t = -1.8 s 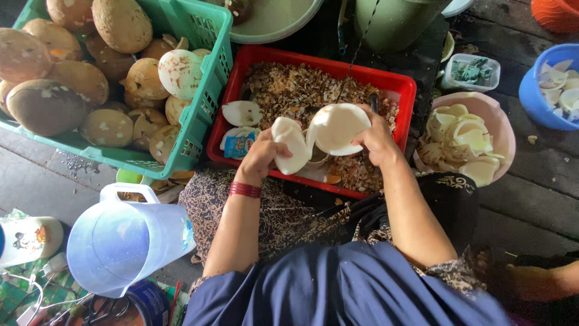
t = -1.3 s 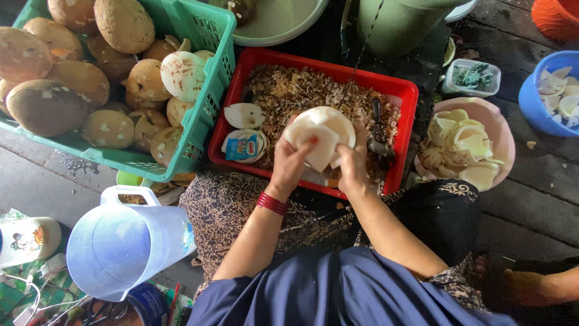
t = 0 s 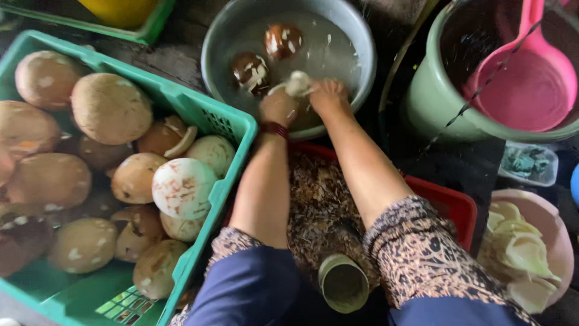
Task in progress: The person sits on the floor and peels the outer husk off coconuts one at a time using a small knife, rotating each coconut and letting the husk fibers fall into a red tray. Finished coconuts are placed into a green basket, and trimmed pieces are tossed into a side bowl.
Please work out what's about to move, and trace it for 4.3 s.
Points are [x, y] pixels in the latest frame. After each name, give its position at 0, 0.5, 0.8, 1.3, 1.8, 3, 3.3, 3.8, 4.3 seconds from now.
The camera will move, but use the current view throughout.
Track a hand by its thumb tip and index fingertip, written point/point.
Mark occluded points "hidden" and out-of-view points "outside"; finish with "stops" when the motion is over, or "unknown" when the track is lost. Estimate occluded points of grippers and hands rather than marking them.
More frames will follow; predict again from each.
white coconut flesh pieces: [297, 85] [291, 85] [291, 75] [285, 71] [280, 68] outside outside outside hidden
white peeled coconut: [184, 187] [184, 187] [184, 187] [184, 187] [184, 187] [184, 187] [184, 187] [184, 187] [191, 159]
left hand: [290, 90]/[286, 84] [292, 90]/[291, 91] [297, 89]/[288, 93] [281, 81]/[265, 65] [273, 60]/[267, 43] [271, 208]/[267, 195] [247, 208]/[246, 200] [267, 197]/[272, 188] [209, 145]/[181, 126]
right hand: [314, 78]/[315, 76] [309, 99]/[313, 96] [292, 85]/[295, 56] [286, 87]/[286, 54] [285, 72]/[291, 32] outside/[573, 225] outside [559, 191]/[554, 177] [318, 252]/[306, 229]

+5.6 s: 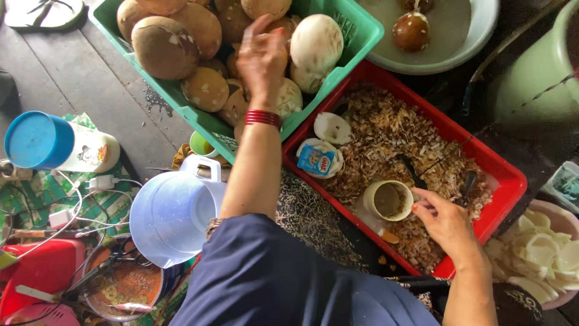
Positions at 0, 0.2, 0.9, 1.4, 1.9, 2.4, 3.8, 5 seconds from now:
small tan coconut: [259, 68] [259, 68] [299, 41] [413, 116] [430, 36] outside stops
large dark brown coconut: [165, 48] [165, 48] [165, 48] [165, 48] [165, 48] [165, 48] outside outside
pinkish brown coconut: [161, 4] [161, 4] [161, 4] [161, 4] [161, 4] [161, 4] [161, 4] [277, 42]
left hand: [278, 31]/[263, 11] [249, 28]/[227, 20] [302, 43]/[289, 19] [406, 149]/[386, 90] [375, 129]/[366, 104] [383, 127]/[373, 104] [386, 137]/[377, 115] [371, 138]/[377, 134]
right hand: [416, 207]/[418, 187] [431, 206]/[432, 186] [411, 202]/[411, 186] [408, 120]/[425, 85] [433, 32]/[436, 14] outside outside [307, 32]/[288, 13]

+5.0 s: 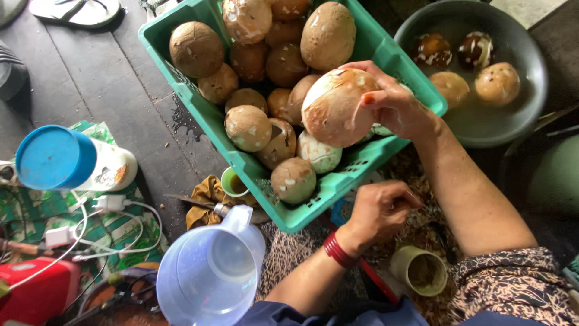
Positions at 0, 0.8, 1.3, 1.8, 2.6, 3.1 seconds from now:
pinkish brown coconut: [340, 107] [320, 147] stops
oval tan coconut with white flecks: [247, 17] [243, 4] [303, 33] [485, 93] [474, 110] [474, 110]
round brown coconut: [196, 49] [196, 49] [196, 49] [184, 37] [300, 31] [345, 80]
left hand: [405, 202]/[413, 200] [255, 15]/outside [314, 51]/outside [240, 44]/outside [297, 24]/outside [247, 30]/outside
right hand: [368, 99]/[345, 70] [344, 116]/[340, 101] [356, 102]/[385, 57] [470, 108]/[506, 93] [384, 93]/[414, 61] [362, 103]/[385, 64]

